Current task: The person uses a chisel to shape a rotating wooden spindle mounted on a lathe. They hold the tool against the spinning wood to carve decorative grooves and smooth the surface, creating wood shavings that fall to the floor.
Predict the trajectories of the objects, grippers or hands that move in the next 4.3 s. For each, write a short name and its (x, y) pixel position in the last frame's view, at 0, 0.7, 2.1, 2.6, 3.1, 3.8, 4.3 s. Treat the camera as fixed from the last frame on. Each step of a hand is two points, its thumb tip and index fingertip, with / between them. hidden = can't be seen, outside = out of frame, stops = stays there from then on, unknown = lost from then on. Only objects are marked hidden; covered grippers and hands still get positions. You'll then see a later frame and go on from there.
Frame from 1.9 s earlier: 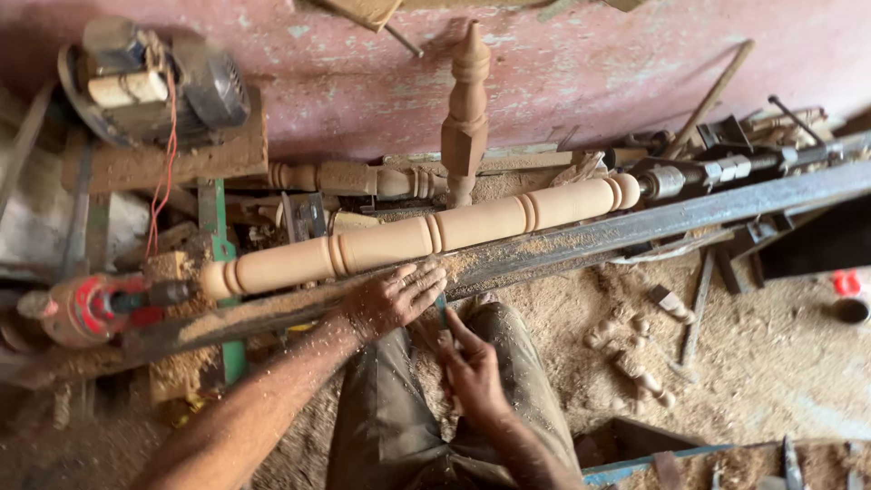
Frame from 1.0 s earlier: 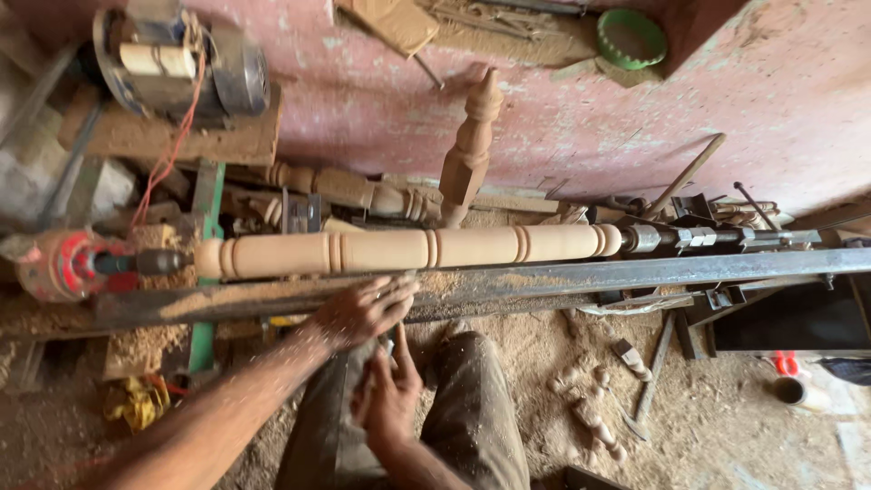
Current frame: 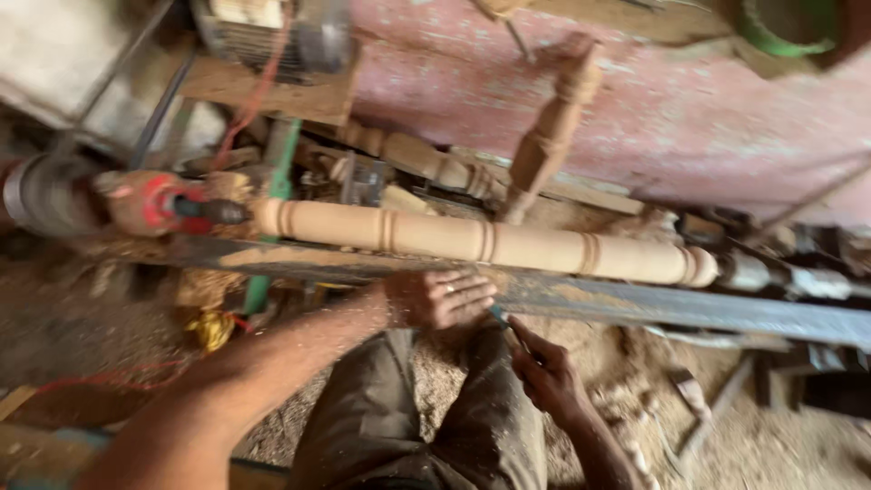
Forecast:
wood chisel with teal blade: (506, 324) (458, 318) (446, 321) (433, 327) (407, 329) (430, 329) (423, 325)
left hand: (472, 300)/(487, 295) (426, 298)/(442, 284) (418, 303)/(432, 285) (413, 299)/(428, 282) (413, 300)/(425, 279) (390, 291)/(418, 286) (386, 292)/(411, 279)
right hand: (514, 349)/(512, 316) (469, 339)/(467, 308) (459, 342)/(458, 316) (436, 350)/(445, 319) (399, 343)/(416, 316) (442, 345)/(440, 317) (432, 340)/(432, 310)

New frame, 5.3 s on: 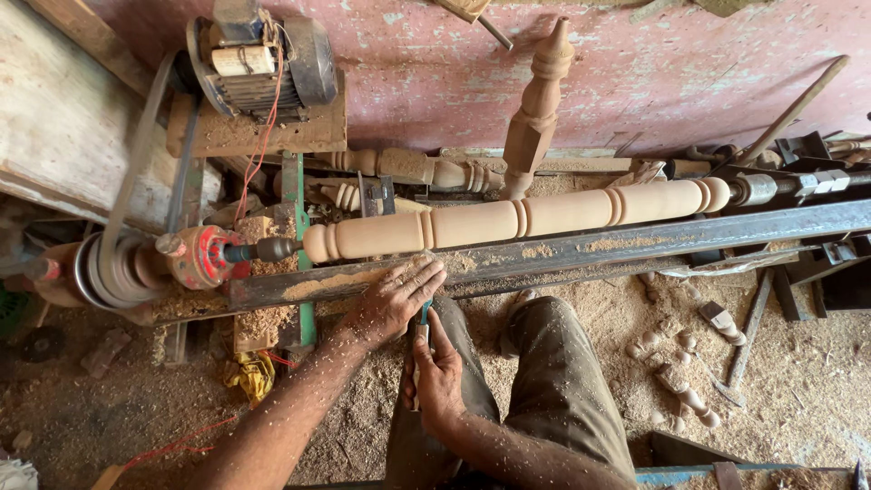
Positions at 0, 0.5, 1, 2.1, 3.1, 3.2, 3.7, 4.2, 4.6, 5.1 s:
wood chisel with teal blade: (422, 325) (422, 324) (407, 325) (387, 305) (391, 302) (392, 300) (402, 300) (410, 297) (446, 288) (460, 306)
left hand: (420, 290)/(443, 272) (421, 287)/(442, 270) (401, 295)/(420, 280) (384, 286)/(412, 274) (387, 281)/(424, 264) (388, 283)/(425, 264) (385, 276)/(431, 261) (382, 278)/(435, 260) (380, 314)/(440, 258) (430, 288)/(460, 258)
right hand: (418, 336)/(429, 307) (416, 334)/(430, 306) (399, 355)/(422, 317) (378, 311)/(405, 285) (383, 313)/(411, 286) (385, 306)/(415, 279) (392, 312)/(417, 286) (403, 313)/(423, 283) (448, 313)/(444, 282) (475, 307)/(462, 287)

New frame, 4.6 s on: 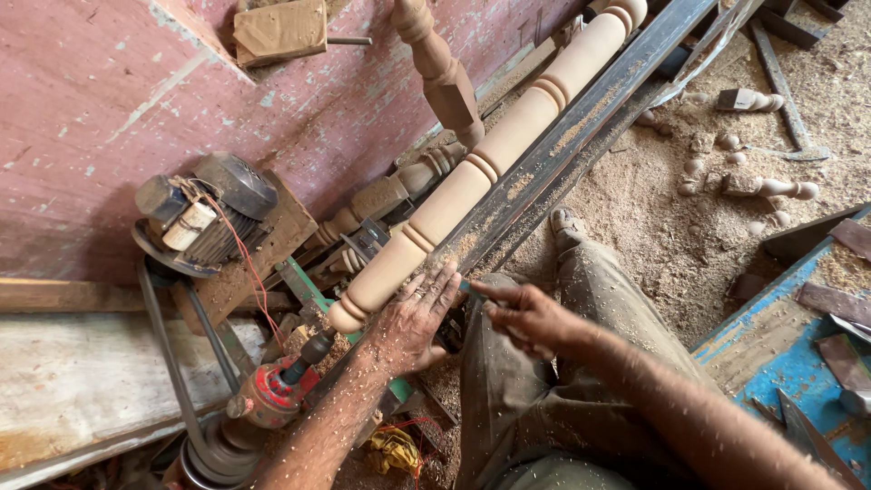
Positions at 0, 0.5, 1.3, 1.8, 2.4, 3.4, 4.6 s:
wood chisel with teal blade: (478, 293) (501, 298) (503, 314) (491, 325) (465, 316) (490, 267) (455, 318)
left hand: (440, 352)/(454, 272) (466, 300)/(471, 259) (462, 298)/(474, 276) (470, 314)/(471, 298) (448, 303)/(456, 273) (450, 287)/(465, 253) (441, 298)/(448, 270)
right hand: (494, 312)/(474, 287) (512, 293)/(492, 279) (506, 326)/(492, 293) (499, 343)/(496, 305) (464, 328)/(464, 289) (502, 283)/(478, 261) (454, 331)/(456, 293)

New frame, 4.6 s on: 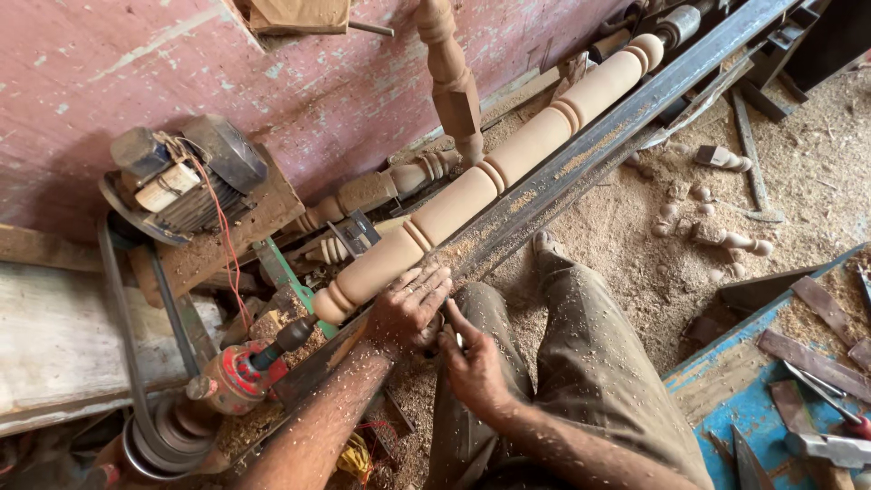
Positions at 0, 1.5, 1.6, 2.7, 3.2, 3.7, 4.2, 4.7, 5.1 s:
wood chisel with teal blade: (448, 324) (498, 296) (499, 290) (496, 322) (477, 325) (500, 303) (594, 228) (596, 215) (586, 215)
left hand: (436, 303)/(445, 275) (451, 304)/(476, 281) (454, 307)/(477, 280) (462, 317)/(468, 302) (450, 316)/(453, 292) (443, 304)/(462, 273) (552, 222)/(572, 194) (574, 223)/(578, 178) (539, 212)/(573, 176)
right hand: (446, 337)/(449, 299) (514, 302)/(495, 285) (520, 296)/(498, 282) (510, 347)/(500, 304) (487, 351)/(480, 309) (514, 329)/(501, 290) (599, 255)/(598, 228) (603, 245)/(595, 208) (596, 249)/(580, 214)

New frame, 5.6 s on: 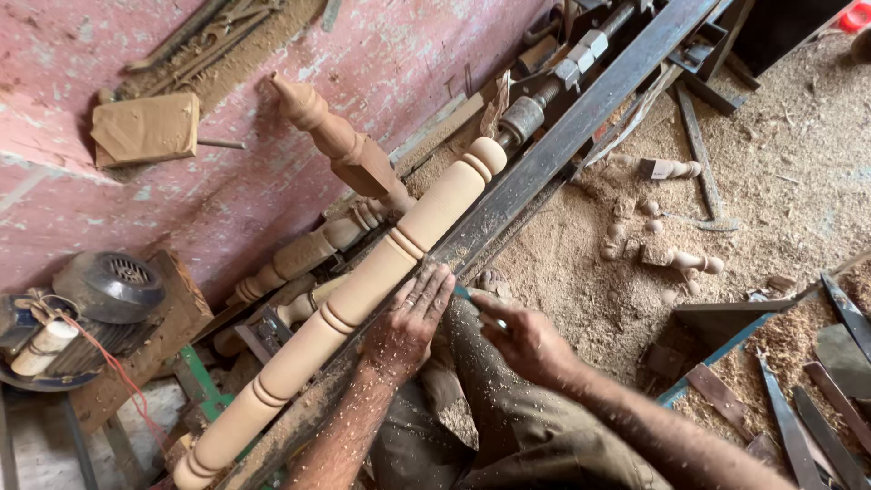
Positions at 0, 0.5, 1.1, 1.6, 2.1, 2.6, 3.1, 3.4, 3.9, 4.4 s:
wood chisel with teal blade: (472, 299) (486, 283) (497, 265) (499, 270) (496, 289) (477, 320) (485, 299) (497, 279) (497, 274) (489, 302)
left hand: (416, 302)/(450, 272) (417, 310)/(451, 272) (449, 284)/(469, 256) (452, 286)/(466, 259) (467, 280)/(464, 266) (471, 280)/(459, 278) (450, 282)/(461, 268) (443, 290)/(467, 266) (448, 296)/(464, 266) (452, 296)/(453, 273)
right hand: (483, 326)/(469, 295) (501, 304)/(481, 277) (520, 272)/(496, 255) (522, 275)/(502, 262) (510, 303)/(495, 284) (475, 335)/(470, 302) (502, 314)/(489, 292) (511, 288)/(492, 275) (520, 283)/(498, 269) (499, 322)/(487, 301)

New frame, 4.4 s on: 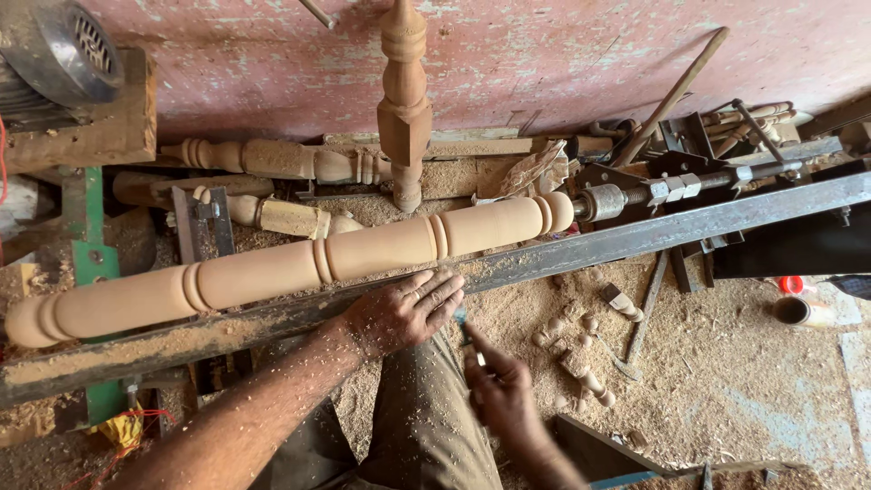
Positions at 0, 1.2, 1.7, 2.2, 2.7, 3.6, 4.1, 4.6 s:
wood chisel with teal blade: (468, 336) (415, 324) (422, 321) (447, 320) (468, 310) (415, 326) (401, 330) (390, 331)
left hand: (438, 309)/(455, 290) (408, 302)/(434, 281) (411, 298)/(439, 281) (402, 294)/(449, 282) (409, 283)/(462, 279) (430, 295)/(445, 275) (429, 290)/(441, 277) (400, 303)/(423, 286)
right hand: (467, 360)/(463, 331) (401, 346)/(422, 312) (406, 346)/(427, 309) (436, 349)/(445, 309) (465, 340)/(462, 305) (401, 337)/(429, 304) (390, 336)/(420, 301) (375, 353)/(406, 314)

